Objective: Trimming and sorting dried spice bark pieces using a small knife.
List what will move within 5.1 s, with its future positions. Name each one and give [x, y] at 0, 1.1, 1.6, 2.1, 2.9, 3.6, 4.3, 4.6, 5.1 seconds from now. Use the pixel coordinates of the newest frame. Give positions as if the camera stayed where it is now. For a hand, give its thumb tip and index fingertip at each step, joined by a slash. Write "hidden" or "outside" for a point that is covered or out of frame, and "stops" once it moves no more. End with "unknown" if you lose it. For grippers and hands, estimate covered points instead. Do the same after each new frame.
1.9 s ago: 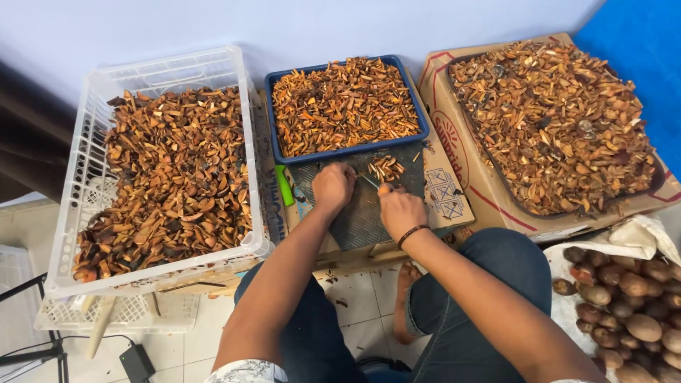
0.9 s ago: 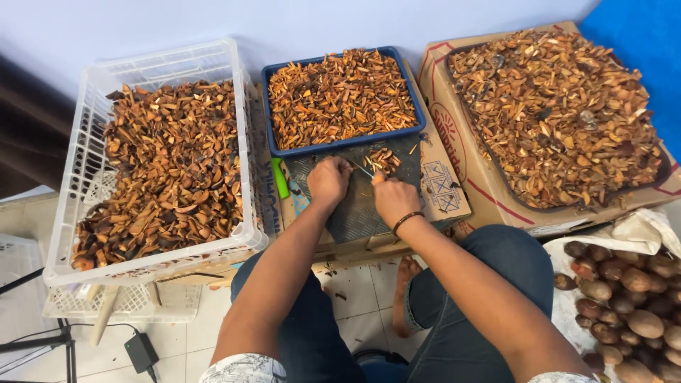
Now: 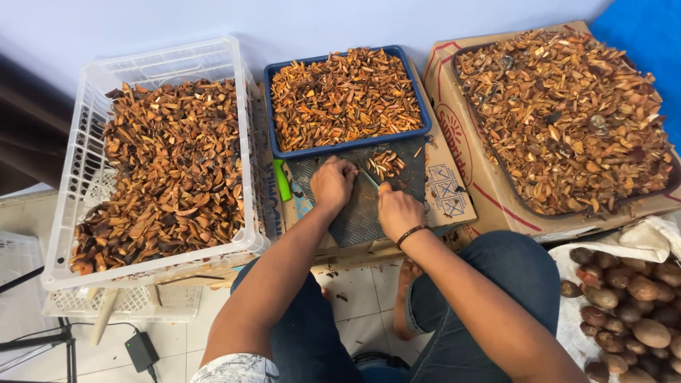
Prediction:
small knife with a teal handle: [379, 187] [383, 176] [377, 183] [370, 183] [397, 174] [423, 171] [434, 176] stops
left hand: [353, 175]/[352, 175] [353, 173]/[352, 173] [354, 174]/[352, 174] [355, 174]/[353, 175] [357, 173]/[357, 172] [348, 142]/[352, 130] [336, 128]/[313, 110] stops
right hand: [382, 195]/[388, 193] [385, 184]/[392, 182] [379, 190]/[387, 187] [377, 198]/[383, 187] [403, 178]/[413, 188] [417, 183]/[432, 170] [593, 99]/[595, 93] [679, 109]/[674, 100] [653, 98]/[666, 102]

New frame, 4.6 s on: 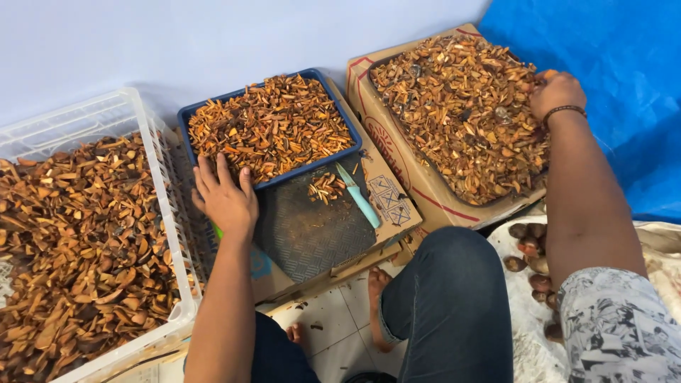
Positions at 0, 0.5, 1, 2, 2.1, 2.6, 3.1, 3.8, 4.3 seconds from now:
small knife with a teal handle: [355, 193] [355, 193] [355, 193] [355, 193] [355, 193] [340, 193] [349, 185] [315, 225] [310, 227]
small brown bark piece: hidden hidden [520, 92] [303, 192] [301, 195] [291, 202] stops
left hand: [246, 170]/[219, 155] [243, 171]/[217, 157] [242, 171]/[217, 159] [300, 200]/[298, 188] [300, 203]/[299, 193] [289, 206]/[288, 199] [287, 211]/[286, 205] stops
right hand: [544, 90]/[538, 83] [523, 83]/[533, 84] [522, 92]/[532, 92] [310, 192]/[310, 186] [308, 195]/[308, 189] [338, 195]/[351, 180] [352, 185]/[356, 177] [329, 226]/[334, 221] [323, 225]/[335, 226]

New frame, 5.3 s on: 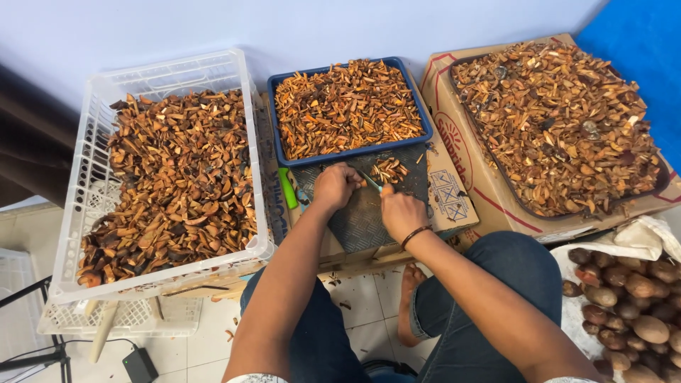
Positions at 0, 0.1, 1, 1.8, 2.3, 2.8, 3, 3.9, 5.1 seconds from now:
left hand: [357, 186]/[359, 184] [357, 185]/[361, 185] [354, 186]/[355, 165] [357, 187]/[353, 166] [356, 187]/[350, 164] stops

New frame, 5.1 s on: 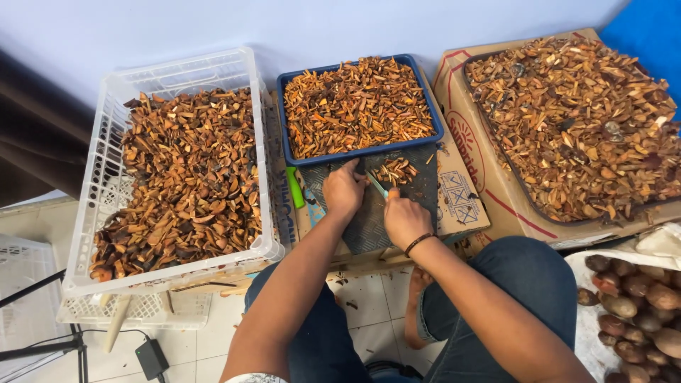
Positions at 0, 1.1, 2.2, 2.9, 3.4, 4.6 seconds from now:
small knife with a teal handle: [385, 194] [390, 191] [379, 206] [387, 210] stops
left hand: [363, 186]/[357, 164] [364, 185]/[358, 165] [327, 139]/[310, 122] [332, 137]/[311, 116] stops
right hand: [389, 202]/[398, 196] [394, 198]/[403, 197] [387, 215]/[391, 196] [563, 81]/[555, 81] [640, 88]/[642, 65] [653, 73]/[652, 62]

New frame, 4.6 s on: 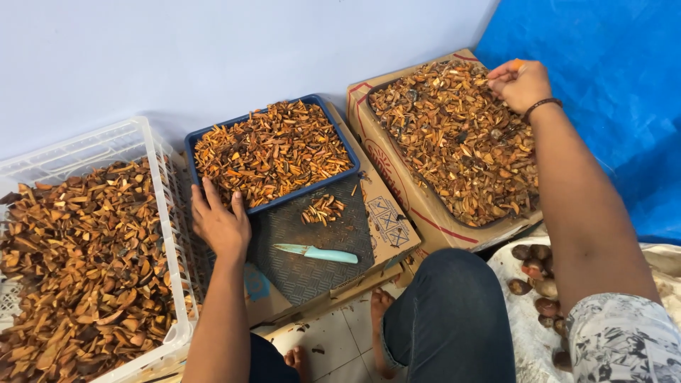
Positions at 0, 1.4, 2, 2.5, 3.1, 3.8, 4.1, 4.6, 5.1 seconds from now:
small knife with a teal handle: [315, 252] [315, 252] [315, 252] [315, 252] [315, 252] [315, 252] [301, 256] [319, 254] [324, 235]
orange-brown bark sliver: hidden hidden hidden [474, 119] [357, 148] [285, 217] [275, 225] [271, 236] [275, 239]
left hand: [237, 194]/[206, 180] [232, 189]/[196, 178] [232, 191]/[196, 179] [230, 189]/[194, 178] [267, 205]/[258, 184] [284, 216]/[279, 205] [270, 222]/[267, 214] [268, 232]/[268, 225] [273, 241]/[272, 232]
right hand: [493, 87]/[490, 78] [493, 106]/[494, 95] [474, 132]/[473, 122] [475, 126]/[478, 121] [360, 156]/[363, 144] [292, 229]/[292, 213] [303, 273]/[301, 250] [323, 266]/[325, 258] [323, 250]/[327, 239]

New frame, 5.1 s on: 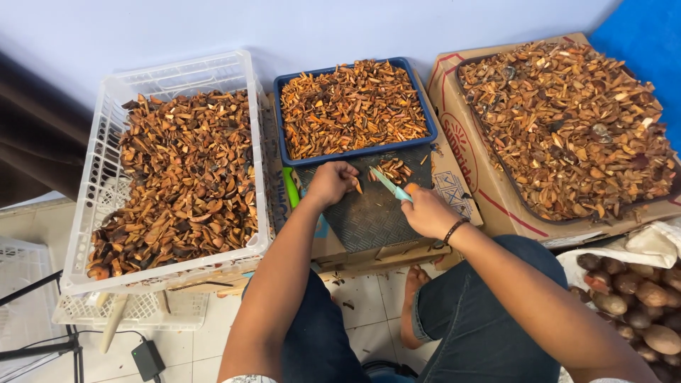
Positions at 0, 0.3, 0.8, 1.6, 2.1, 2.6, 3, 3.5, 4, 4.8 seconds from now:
small knife with a teal handle: [400, 194] [393, 197] [388, 198] [383, 198] stops
right hand: [405, 202]/[408, 195] [402, 206]/[407, 201] [395, 206]/[402, 207] [388, 206]/[395, 202] [387, 206]/[395, 205] [392, 207]/[393, 202] [391, 210]/[385, 194] stops

